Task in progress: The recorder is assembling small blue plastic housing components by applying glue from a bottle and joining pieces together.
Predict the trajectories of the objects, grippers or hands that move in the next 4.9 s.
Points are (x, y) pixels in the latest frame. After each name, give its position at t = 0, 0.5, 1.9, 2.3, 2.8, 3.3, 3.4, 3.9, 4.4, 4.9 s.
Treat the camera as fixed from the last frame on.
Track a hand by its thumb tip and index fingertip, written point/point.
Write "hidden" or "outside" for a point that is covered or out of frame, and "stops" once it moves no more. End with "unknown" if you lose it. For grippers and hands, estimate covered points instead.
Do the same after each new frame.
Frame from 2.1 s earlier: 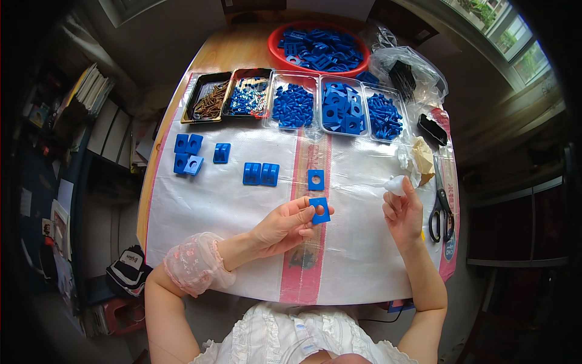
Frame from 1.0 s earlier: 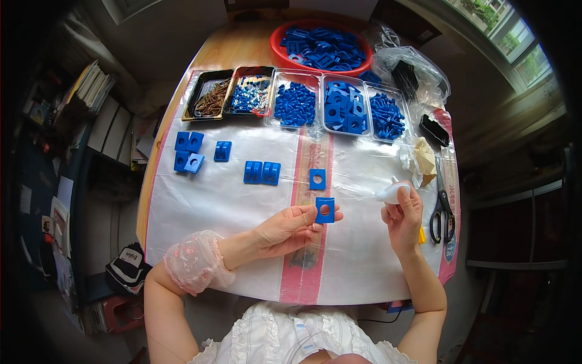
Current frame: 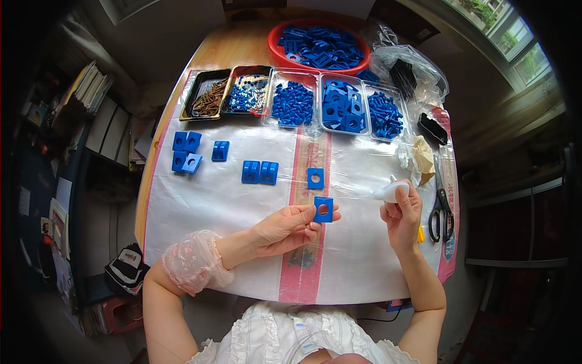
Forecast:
left hand: (316, 208)/(335, 207) (317, 209)/(334, 207) (317, 208)/(336, 208) (316, 207)/(335, 210) (316, 208)/(336, 209) (313, 202)/(333, 204) (312, 200)/(332, 202) stops

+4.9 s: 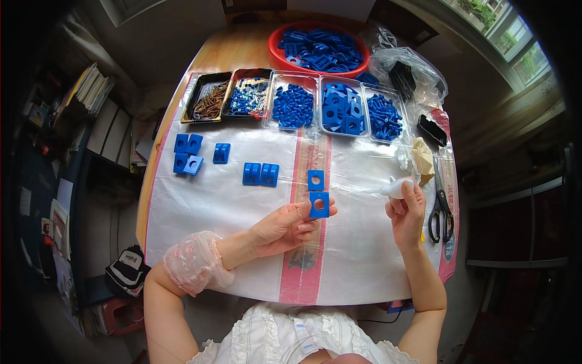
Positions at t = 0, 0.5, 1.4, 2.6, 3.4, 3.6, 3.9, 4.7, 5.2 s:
blue plastic plate with round hole: (319, 205) (319, 204) (322, 209) (323, 211) (323, 211) (323, 211) (318, 205) (311, 192) (312, 193)
left hand: (310, 199)/(332, 203) (310, 199)/(332, 203) (314, 205)/(335, 207) (315, 208)/(335, 209) (315, 208)/(335, 209) (315, 207)/(335, 209) (309, 200)/(332, 202) (299, 187)/(323, 192) (299, 187)/(323, 192)

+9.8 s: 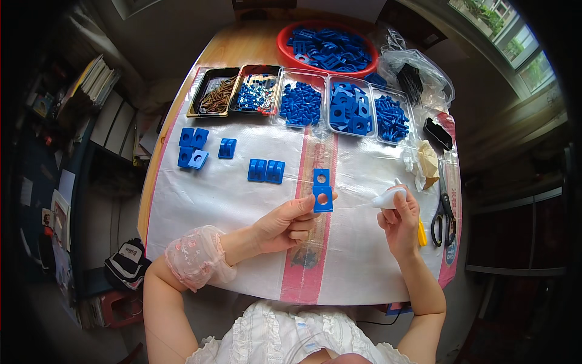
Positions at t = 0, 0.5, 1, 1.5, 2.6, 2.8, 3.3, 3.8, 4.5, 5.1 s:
blue plastic plate with round hole: hidden (323, 200) (323, 199) (319, 194) (316, 190) (317, 190) (316, 189) (314, 191) (313, 195) (323, 194)
small white glue bottle: (389, 197) (390, 198) (391, 198) (409, 185) (397, 172) (394, 169) (386, 164) stops
right hand: (399, 192)/(391, 197) (399, 192)/(391, 197) (401, 191)/(393, 196) (419, 180)/(407, 178) (391, 177)/(395, 171) (386, 174)/(393, 168) (379, 169)/(390, 161) (390, 189)/(409, 169) (314, 223)/(308, 175) (318, 217)/(319, 178)

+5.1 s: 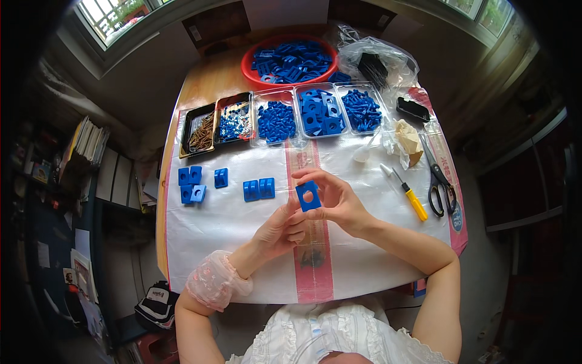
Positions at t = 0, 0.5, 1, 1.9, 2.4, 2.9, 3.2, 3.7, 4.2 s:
blue plastic plate with round hole: (308, 197) (334, 205) (325, 221) (321, 220) (338, 201) (336, 203) (339, 198) (342, 195) (332, 197)
blue curved slotted housing piece: (266, 187) (266, 187) (266, 187) (266, 187) (266, 189) (272, 194) (290, 194) (306, 206) (306, 205)
left hand: (290, 195)/(312, 202) (322, 217)/(330, 204) (324, 223)/(333, 217) (312, 217)/(335, 221) (268, 199)/(266, 178) (273, 205)/(269, 182) (296, 204)/(294, 180) (297, 193)/(309, 190) (296, 195)/(312, 192)
right hand: (306, 218)/(299, 184) (351, 205)/(339, 187) (340, 220)/(329, 205) (330, 229)/(328, 209) (344, 213)/(344, 192) (341, 214)/(340, 194) (344, 211)/(344, 189) (348, 207)/(349, 185) (339, 209)/(337, 185)

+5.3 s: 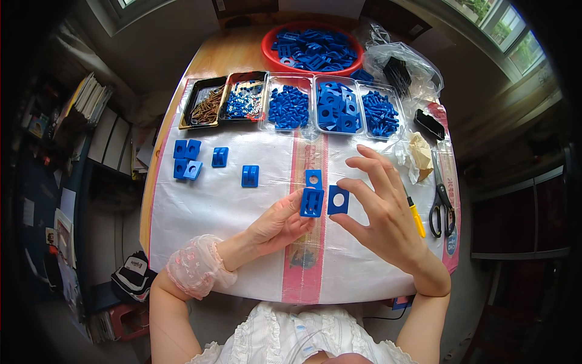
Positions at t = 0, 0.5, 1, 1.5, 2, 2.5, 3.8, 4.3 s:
blue plastic plate with round hole: (338, 200) (324, 210) (321, 211) (321, 213) (321, 213) (334, 204) (343, 198) hidden
left hand: (302, 194)/(316, 192) (307, 201)/(321, 196) (309, 205)/(322, 200) (309, 206)/(322, 201) (309, 207)/(323, 200) (308, 201)/(323, 190) (302, 193)/(326, 197) (305, 199)/(325, 195)
right hand: (342, 215)/(345, 191) (330, 228)/(331, 200) (329, 228)/(329, 203) (328, 228)/(330, 204) (328, 229)/(330, 205) (339, 221)/(340, 194) (349, 215)/(351, 188) unknown

